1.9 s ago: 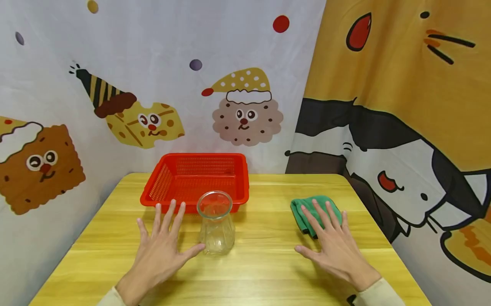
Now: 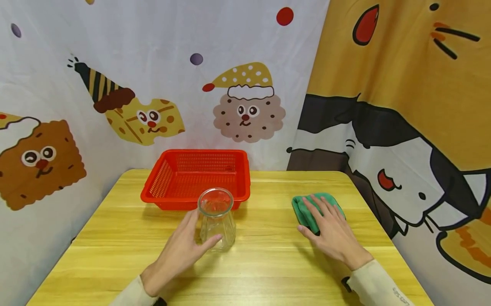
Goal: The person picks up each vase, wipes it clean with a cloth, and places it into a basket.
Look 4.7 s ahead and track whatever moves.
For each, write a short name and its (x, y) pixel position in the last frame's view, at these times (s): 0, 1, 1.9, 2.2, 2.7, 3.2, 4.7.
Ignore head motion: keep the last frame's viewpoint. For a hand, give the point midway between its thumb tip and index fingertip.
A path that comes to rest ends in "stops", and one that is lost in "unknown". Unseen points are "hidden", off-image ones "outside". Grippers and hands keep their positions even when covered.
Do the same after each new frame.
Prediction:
clear glass vase: (217, 221) (217, 221) (221, 220) (222, 220) (224, 220) (229, 220) (236, 222)
green cloth with black trim: (317, 212) (317, 212) (313, 213) (313, 214) (313, 215) (310, 214) (273, 227)
left hand: (215, 220) (218, 220) (221, 221) (222, 220) (224, 221) (229, 220) (237, 220)

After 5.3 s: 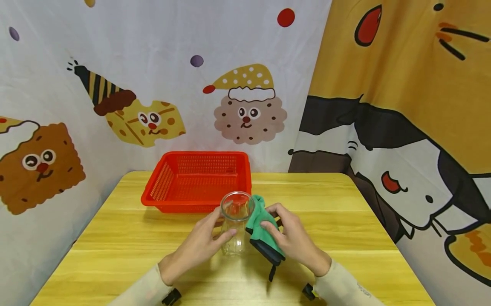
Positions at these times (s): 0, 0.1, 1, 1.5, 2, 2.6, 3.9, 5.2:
green cloth with black trim: (265, 231) (264, 231) (256, 232) (259, 238) (264, 247) (266, 252) (266, 252) (257, 236)
right hand: (262, 220) (261, 220) (255, 224) (256, 232) (258, 243) (258, 250) (260, 250) (256, 227)

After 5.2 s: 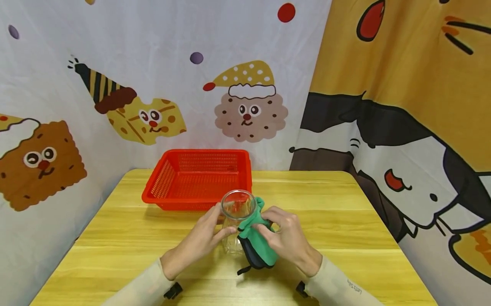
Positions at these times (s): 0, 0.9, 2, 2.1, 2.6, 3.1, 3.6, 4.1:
green cloth with black trim: (257, 235) (257, 231) (256, 232) (256, 233) (258, 237) (261, 242) (264, 249) (266, 253)
right hand: (256, 226) (259, 223) (257, 225) (257, 226) (258, 231) (259, 238) (264, 242) (261, 248)

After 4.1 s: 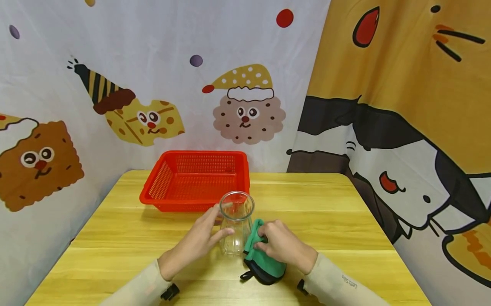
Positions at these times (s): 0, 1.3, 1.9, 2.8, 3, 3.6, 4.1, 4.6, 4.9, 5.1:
green cloth with black trim: (264, 253) (265, 255) (264, 252) (259, 242) (257, 240) (255, 235) stops
right hand: (259, 249) (261, 250) (260, 247) (253, 234) (253, 231) (253, 228) stops

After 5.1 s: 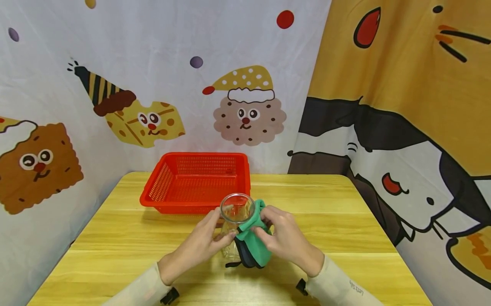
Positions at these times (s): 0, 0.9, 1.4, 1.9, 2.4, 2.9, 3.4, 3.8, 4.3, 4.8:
green cloth with black trim: (253, 235) (259, 245) (263, 252) (264, 255) (265, 256) (264, 256) (263, 252) (260, 243) (255, 236) (258, 232)
right hand: (257, 229) (259, 240) (259, 246) (259, 250) (260, 252) (260, 252) (257, 244) (254, 236) (254, 228) (260, 226)

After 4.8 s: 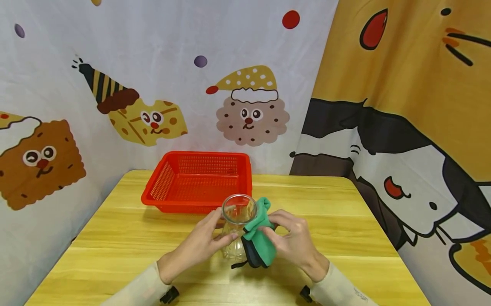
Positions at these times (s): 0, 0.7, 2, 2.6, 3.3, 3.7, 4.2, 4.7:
green cloth with black trim: (259, 233) (274, 228) (276, 231) (272, 239) (262, 238) (258, 235) stops
right hand: (262, 227) (276, 223) (278, 226) (274, 233) (263, 232) (259, 228) (260, 226) (260, 231)

